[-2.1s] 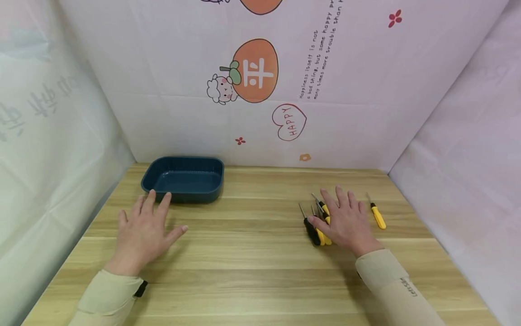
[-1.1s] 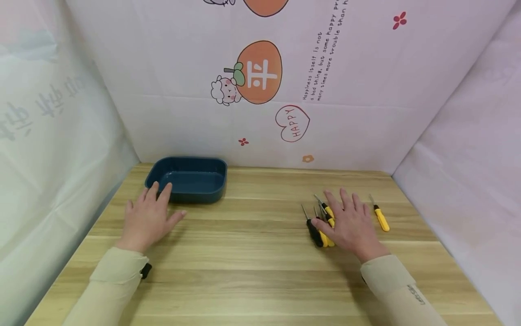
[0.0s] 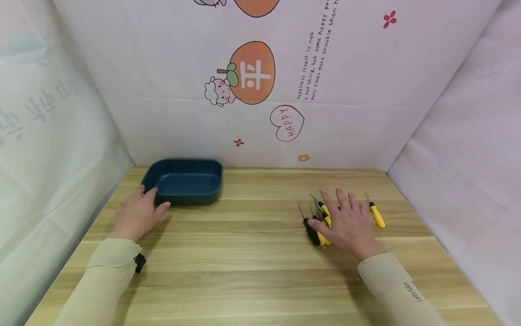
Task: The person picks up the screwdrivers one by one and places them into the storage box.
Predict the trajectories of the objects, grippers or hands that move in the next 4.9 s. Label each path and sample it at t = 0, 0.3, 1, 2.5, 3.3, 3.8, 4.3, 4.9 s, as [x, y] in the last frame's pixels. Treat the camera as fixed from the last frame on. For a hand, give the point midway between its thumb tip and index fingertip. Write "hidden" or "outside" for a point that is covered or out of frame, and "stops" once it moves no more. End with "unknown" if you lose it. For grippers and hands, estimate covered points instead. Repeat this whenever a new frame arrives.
dark teal storage box: [182, 181] [182, 181] [182, 181] [185, 188] [189, 192] [189, 193] [190, 193] [197, 197]
left hand: [167, 196] [167, 197] [166, 198] [165, 202] [162, 203] [153, 196] [157, 200] [163, 203]

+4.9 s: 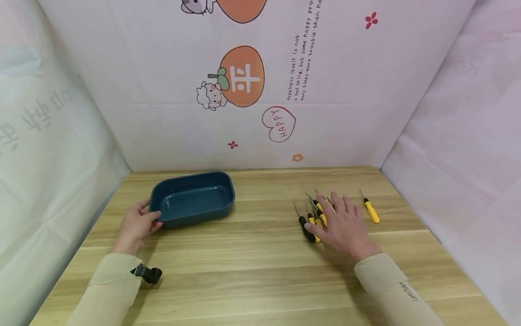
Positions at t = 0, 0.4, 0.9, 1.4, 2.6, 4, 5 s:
dark teal storage box: [193, 199] [198, 202] [205, 206] [213, 209] [224, 213] [240, 216] [247, 220]
left hand: [159, 206] [164, 208] [170, 212] [179, 212] [190, 214] [205, 216] [211, 219]

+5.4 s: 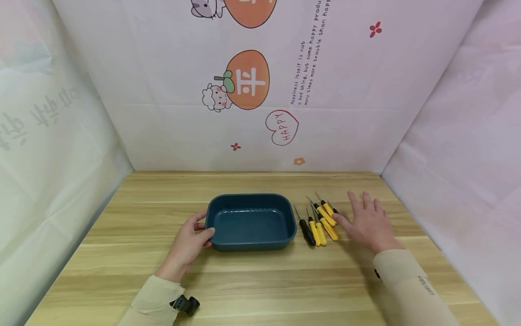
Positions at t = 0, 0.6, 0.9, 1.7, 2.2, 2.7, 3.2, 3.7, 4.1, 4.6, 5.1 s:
right hand: [347, 202] [353, 200] [358, 199] [368, 203] [372, 207] [373, 211] [375, 215] [374, 214] [374, 214] [377, 218] [379, 219]

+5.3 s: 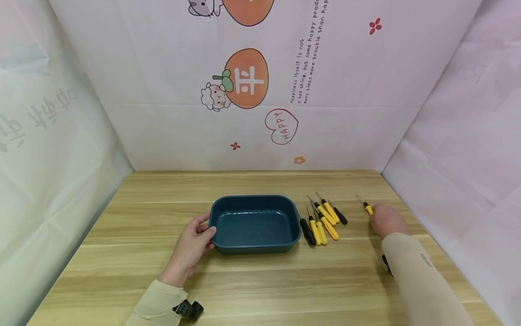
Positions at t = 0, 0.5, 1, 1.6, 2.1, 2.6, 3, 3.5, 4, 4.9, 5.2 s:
yellow-handled screwdriver: [369, 209] [362, 202] [352, 197] [339, 191] [327, 188] [313, 187] [300, 187] [284, 189] [271, 195] [261, 206] [260, 209]
right hand: [380, 216] [370, 205] [361, 200] [347, 194] [336, 192] [323, 191] [310, 191] [294, 193] [280, 198] [270, 207] [270, 210]

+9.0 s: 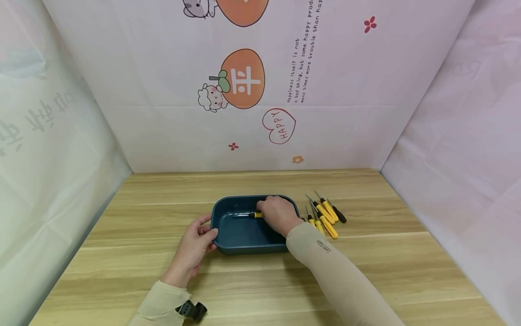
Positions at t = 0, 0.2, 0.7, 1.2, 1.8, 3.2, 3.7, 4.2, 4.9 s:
right hand: [265, 212] [264, 213] [261, 210] [260, 207] [263, 203] [284, 196] [297, 193] [309, 191] [323, 192]

